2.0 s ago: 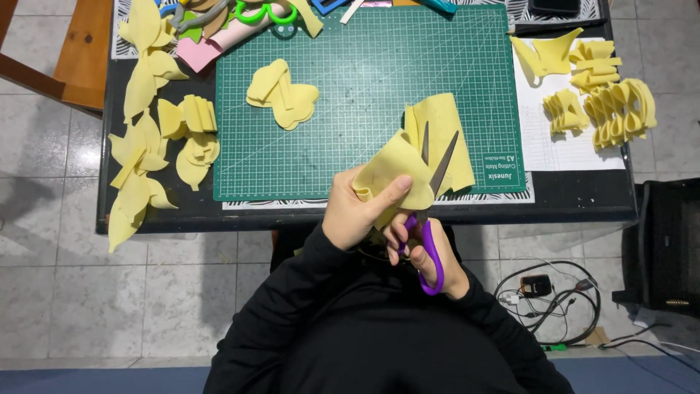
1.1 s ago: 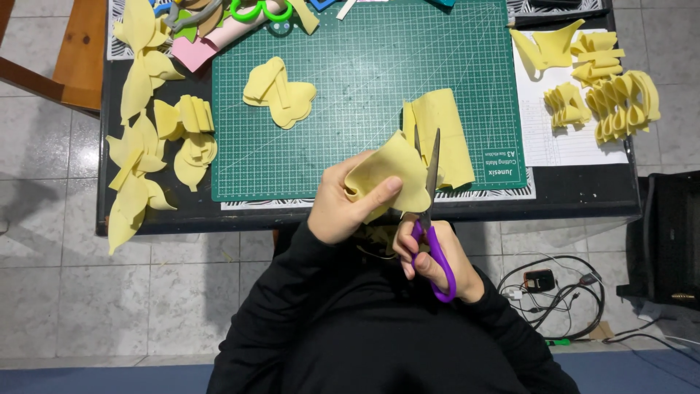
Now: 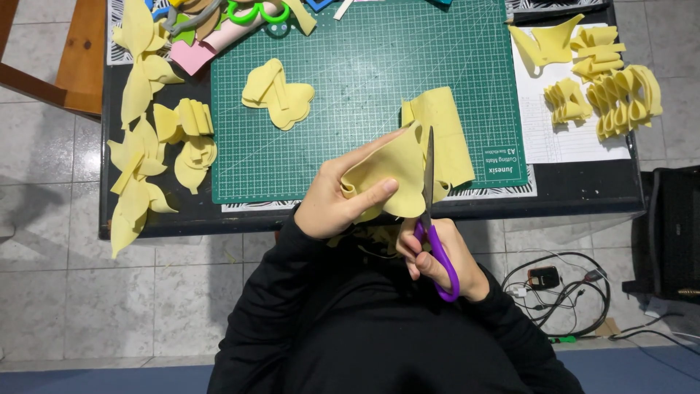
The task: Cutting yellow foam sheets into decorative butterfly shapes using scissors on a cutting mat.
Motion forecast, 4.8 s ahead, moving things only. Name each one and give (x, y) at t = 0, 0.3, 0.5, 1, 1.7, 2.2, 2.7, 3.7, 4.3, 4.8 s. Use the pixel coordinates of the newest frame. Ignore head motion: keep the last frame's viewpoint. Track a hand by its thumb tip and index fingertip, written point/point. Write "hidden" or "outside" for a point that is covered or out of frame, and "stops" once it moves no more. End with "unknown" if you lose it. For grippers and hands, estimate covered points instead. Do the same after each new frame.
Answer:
purple-handled scissors: (427, 217) (428, 214) (428, 212) (428, 215) (431, 209) (433, 212) (435, 215) (440, 217) stops
yellow foam butterfly cutout: (394, 175) (396, 175) (395, 175) (393, 179) (401, 170) (401, 174) (398, 181) (400, 188) stops
left hand: (399, 185)/(404, 131) (402, 191)/(409, 133) (400, 189)/(411, 132) (396, 190)/(410, 130) (410, 176)/(404, 164) (406, 177)/(401, 169) (406, 184)/(405, 170) (410, 193)/(410, 179) (408, 196)/(403, 192) (411, 186)/(407, 188)
right hand: (416, 261)/(417, 256) (422, 263)/(411, 248) (416, 261)/(411, 249) (417, 264)/(423, 257) (408, 254)/(415, 251) (421, 257)/(416, 255) (428, 269)/(423, 255) (439, 276)/(435, 255) (436, 272)/(455, 257) (435, 271)/(457, 256)

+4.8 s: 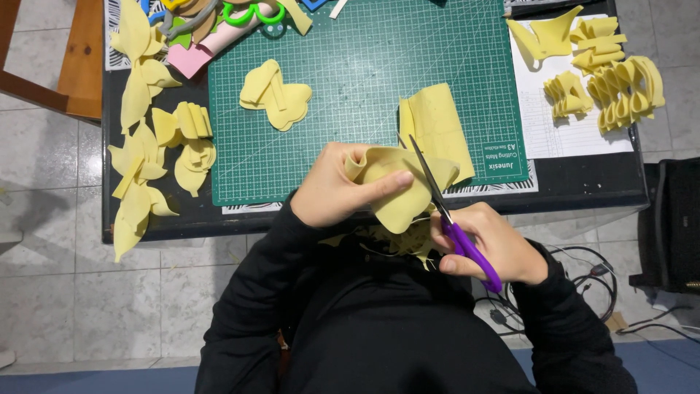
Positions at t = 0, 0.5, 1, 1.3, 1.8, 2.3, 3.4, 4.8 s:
purple-handled scissors: (444, 212) (434, 214) (434, 213) (436, 208) (438, 206) (441, 207) (435, 195) (443, 204)
yellow foam butterfly cutout: (397, 184) (407, 189) (405, 188) (405, 191) (401, 190) (397, 190) (387, 145) (393, 142)
left hand: (407, 181)/(404, 184) (414, 189)/(410, 189) (413, 182)/(411, 182) (414, 185)/(408, 186) (413, 185)/(411, 181) (404, 187)/(402, 187) (418, 174)/(399, 147) (417, 180)/(405, 147)
right hand: (435, 267)/(457, 252) (434, 259)/(412, 248) (429, 248)/(419, 250) (430, 251)/(414, 254) (429, 252)/(428, 247) (428, 256)/(440, 255) (423, 244)/(414, 231) (438, 263)/(424, 244)

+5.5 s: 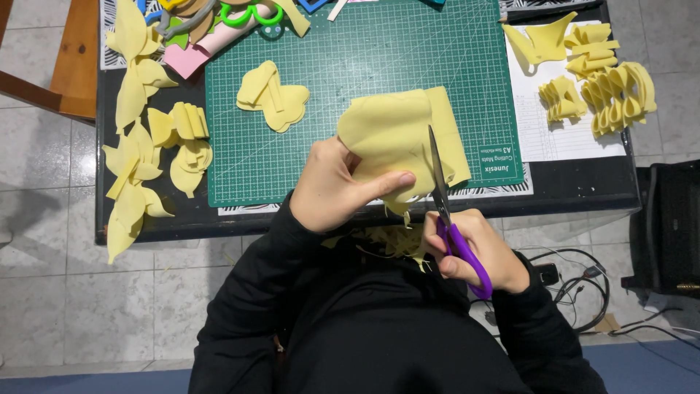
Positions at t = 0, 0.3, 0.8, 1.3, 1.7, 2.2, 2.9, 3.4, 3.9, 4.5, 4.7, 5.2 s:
purple-handled scissors: (444, 210) (443, 210) (448, 215) (447, 214) (448, 216) (444, 212) (441, 211) (441, 210) (439, 222) (446, 231) (443, 232) (440, 226)
yellow foam butterfly cutout: (390, 146) (394, 147) (396, 150) (403, 154) (405, 154) (412, 161) (415, 166) (415, 164) (413, 170) (411, 179) (412, 181) (422, 171)
left hand: (407, 184)/(399, 147) (409, 188)/(402, 152) (407, 191)/(401, 153) (412, 191)/(405, 153) (413, 192)/(405, 156) (415, 182)/(409, 138) (424, 185)/(418, 110) (418, 189)/(411, 100) (413, 167)/(408, 162) (412, 180)/(405, 172) (414, 185)/(407, 176) (423, 170)/(422, 164)
right hand: (435, 269)/(447, 257) (437, 270)/(439, 252) (441, 276)/(459, 256) (442, 278)/(449, 250) (439, 280)/(460, 255) (437, 275)/(447, 253) (433, 274)/(444, 249) (433, 264)/(447, 248) (421, 256)/(433, 245) (442, 274)/(428, 248) (437, 274)/(432, 261) (433, 251)/(410, 237)

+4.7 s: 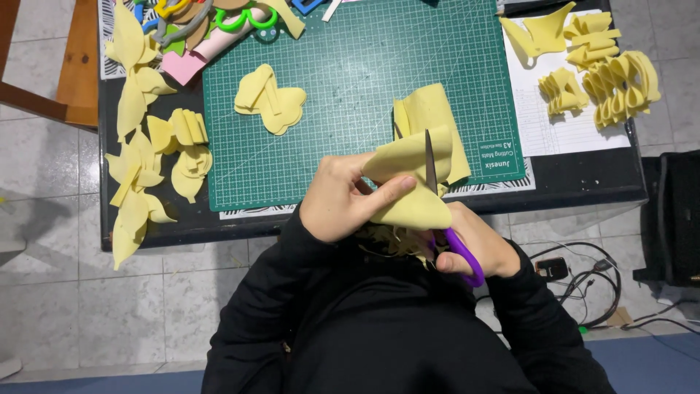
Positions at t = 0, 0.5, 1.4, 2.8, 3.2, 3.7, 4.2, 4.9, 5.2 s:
purple-handled scissors: (442, 228) (438, 222) (440, 228) (439, 188) (437, 190) (437, 192) (439, 194) (446, 201) (448, 191)
yellow foam butterfly cutout: (408, 177) (418, 167) (421, 171) (414, 176) (411, 180) (410, 180) (407, 183) (399, 180) (407, 158)
left hand: (410, 182)/(403, 173) (419, 166)/(418, 160) (422, 168)/(417, 169) (418, 170)/(415, 175) (426, 162)/(423, 163) (421, 160)/(418, 166) (422, 167)/(420, 170) (415, 168)/(417, 165) (398, 152)/(406, 150)
right hand: (435, 270)/(432, 257) (432, 247)/(409, 234) (422, 245)/(400, 230) (415, 243)/(418, 260) (424, 244)/(410, 250) (423, 241)/(424, 259) (432, 249)/(420, 247) (430, 255)/(441, 248) (434, 235)/(433, 233)

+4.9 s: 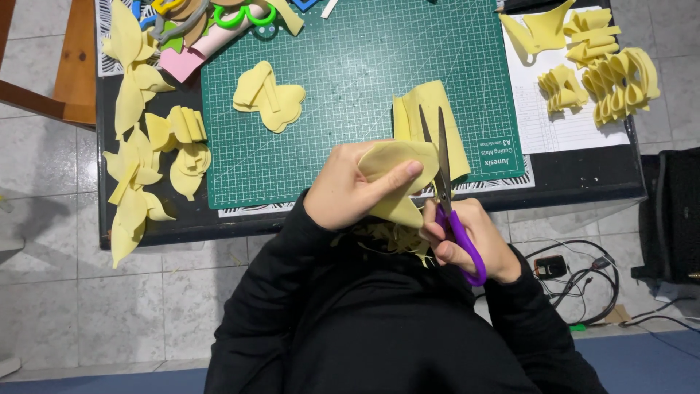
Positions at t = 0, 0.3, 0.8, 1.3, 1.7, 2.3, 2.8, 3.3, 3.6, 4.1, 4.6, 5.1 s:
purple-handled scissors: (445, 199) (447, 190) (432, 180) (434, 178) (439, 184) (445, 196) (446, 198) (447, 203) (449, 205) (450, 205) (438, 200) (437, 199)
yellow foam butterfly cutout: (398, 178) (406, 156) (404, 149) (399, 144) (396, 145) (394, 148) (395, 153) (399, 160) (399, 162) (401, 162) (406, 165) (406, 165)
left hand: (414, 167)/(416, 163) (397, 151)/(405, 148) (383, 156)/(392, 150) (410, 150)/(398, 141) (408, 155)/(395, 129) (408, 172)/(393, 109) (409, 181)/(398, 105) (413, 188)/(396, 92) (409, 192)/(395, 94) (414, 182)/(398, 139) (417, 171)/(414, 164) (416, 166)/(409, 169)
right hand: (429, 254)/(440, 247) (433, 234)/(432, 232) (394, 219)/(404, 226) (405, 231)/(405, 215) (426, 242)/(414, 220) (434, 257)/(444, 242) (446, 261)/(446, 242) (458, 264)/(448, 241) (458, 265)/(459, 245) (448, 267)/(463, 249) (437, 259)/(415, 235) (436, 246)/(415, 238)

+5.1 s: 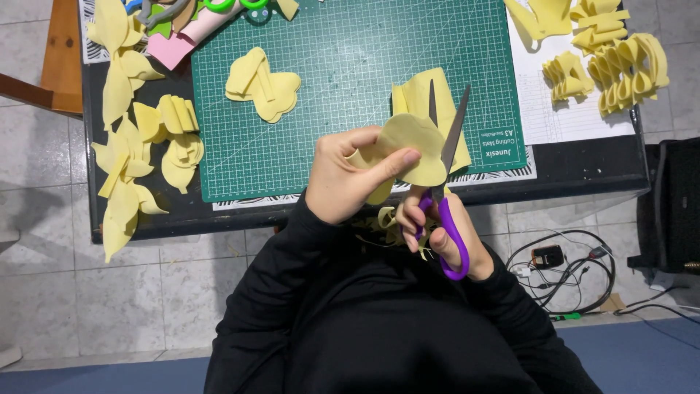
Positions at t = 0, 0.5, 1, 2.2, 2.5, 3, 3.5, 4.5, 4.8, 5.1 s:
purple-handled scissors: (440, 188) (442, 189) (442, 185) (449, 188) (447, 186) (451, 187) (450, 188) (458, 187) (447, 193) (443, 194)
yellow foam butterfly cutout: (408, 152) (410, 154) (405, 154) (405, 160) (405, 166) (405, 168) (405, 175) (405, 176) (410, 180) (412, 181)
left hand: (418, 154)/(411, 157) (419, 150)/(411, 161) (414, 147)/(407, 161) (413, 154)/(404, 166) (416, 157)/(413, 167) (417, 161)/(410, 170) (415, 165)/(410, 171) (421, 163)/(418, 162) (422, 165)/(423, 170) (422, 164)/(423, 169)
right hand: (438, 237)/(416, 228) (434, 245)/(418, 220) (430, 236)/(427, 232) (437, 250)/(449, 237) (442, 256)/(439, 229) (440, 253)/(457, 232) (453, 258)/(454, 223) (457, 254)/(478, 230) (449, 257)/(440, 234) (439, 266)/(406, 240)

